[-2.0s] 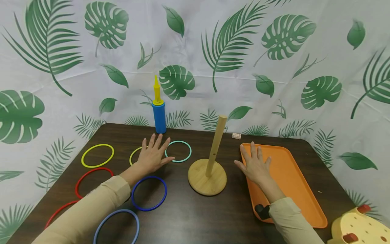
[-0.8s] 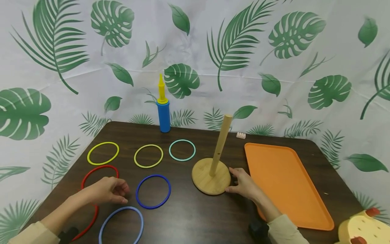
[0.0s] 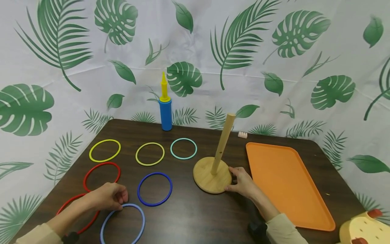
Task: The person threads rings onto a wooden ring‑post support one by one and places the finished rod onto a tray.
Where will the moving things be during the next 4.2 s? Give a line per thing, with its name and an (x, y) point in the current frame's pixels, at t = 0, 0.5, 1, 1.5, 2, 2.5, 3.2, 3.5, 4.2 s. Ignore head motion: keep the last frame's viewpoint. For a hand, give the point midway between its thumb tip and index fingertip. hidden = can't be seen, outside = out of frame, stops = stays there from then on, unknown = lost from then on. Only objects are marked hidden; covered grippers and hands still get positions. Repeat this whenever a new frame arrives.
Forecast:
light blue ring: (122, 225) (124, 225) (140, 213) (188, 154) (226, 126) (221, 146) (214, 172) stops
left hand: (124, 207) (125, 208) (138, 194) (174, 144) (207, 121) (207, 142) (204, 164) (204, 165) (199, 164)

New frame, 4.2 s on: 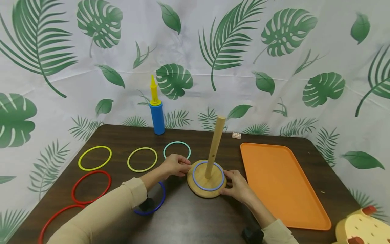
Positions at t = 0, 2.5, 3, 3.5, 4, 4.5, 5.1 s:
red ring: (63, 226) hidden (83, 221) (113, 193) (146, 165) (180, 140) (215, 130)

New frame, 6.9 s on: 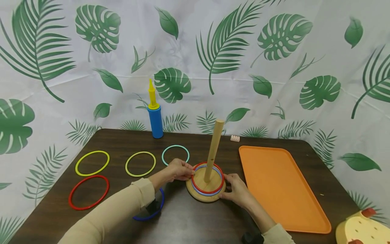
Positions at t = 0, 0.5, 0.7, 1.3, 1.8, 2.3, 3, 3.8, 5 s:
dark blue ring: (146, 201) (146, 201) (146, 201) (146, 201) (146, 201) (146, 201) (146, 201) (146, 203) (165, 182)
left hand: (196, 172) (195, 173) (196, 174) (196, 174) (185, 167) (157, 174) (141, 188) (139, 190) (154, 173)

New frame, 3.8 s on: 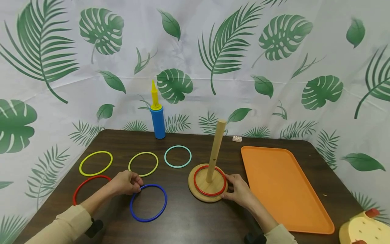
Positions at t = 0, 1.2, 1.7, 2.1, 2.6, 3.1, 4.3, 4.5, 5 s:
dark blue ring: (149, 203) (167, 182) (178, 165) (188, 151) (207, 139) (218, 137) (210, 177) stops
left hand: (142, 190) (157, 173) (165, 158) (175, 146) (191, 135) (201, 135) (198, 170) stops

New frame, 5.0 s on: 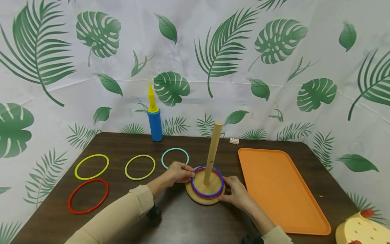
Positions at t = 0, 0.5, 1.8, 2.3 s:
left hand: (197, 174) (197, 174) (155, 167) (125, 169)

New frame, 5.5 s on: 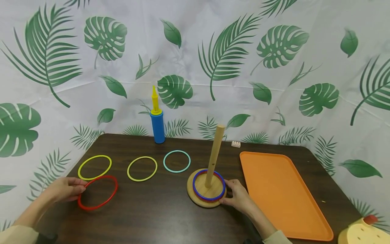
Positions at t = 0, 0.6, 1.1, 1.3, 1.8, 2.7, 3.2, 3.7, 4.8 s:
red ring: (98, 192) (119, 176) (143, 162) (152, 156) (179, 143) (213, 141) (210, 159) (210, 180) (210, 184)
left hand: (88, 186) (111, 172) (135, 157) (144, 151) (170, 136) (202, 134) (200, 152) (200, 170) (201, 173)

